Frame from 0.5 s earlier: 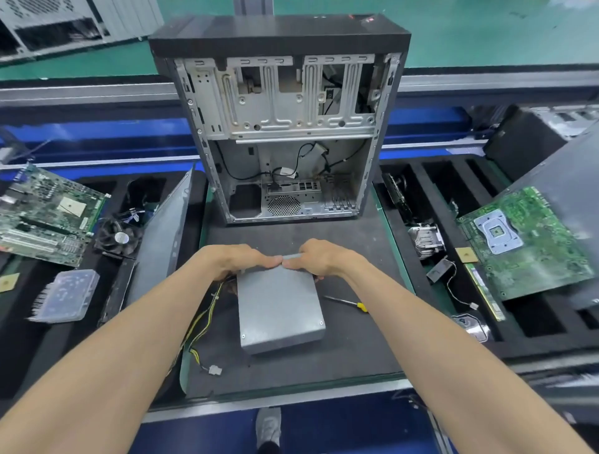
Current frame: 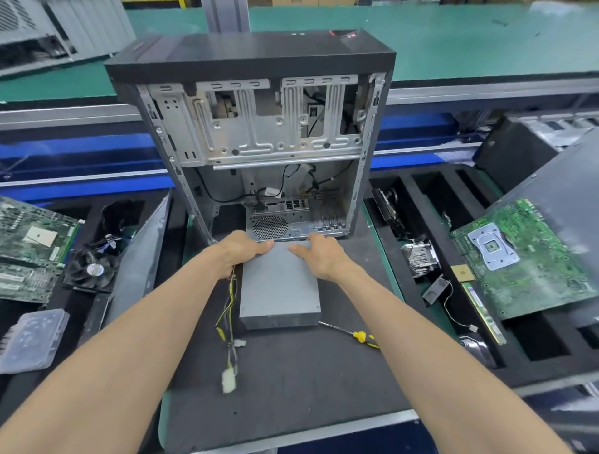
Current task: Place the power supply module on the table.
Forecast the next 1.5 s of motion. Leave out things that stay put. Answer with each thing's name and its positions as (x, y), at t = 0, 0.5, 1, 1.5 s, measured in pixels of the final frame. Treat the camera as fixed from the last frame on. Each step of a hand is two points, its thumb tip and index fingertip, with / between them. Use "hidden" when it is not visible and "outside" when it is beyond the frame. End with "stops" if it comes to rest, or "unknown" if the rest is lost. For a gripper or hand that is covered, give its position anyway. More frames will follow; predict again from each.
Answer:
gray metal power supply with cables: (279, 285) (291, 271) stops
left hand: (276, 240)/(262, 252) (284, 227)/(275, 241) (279, 228)/(261, 230) (273, 252)/(260, 230)
right hand: (292, 243)/(312, 243) (311, 237)/(322, 231) (314, 248)/(324, 224) (320, 259)/(326, 235)

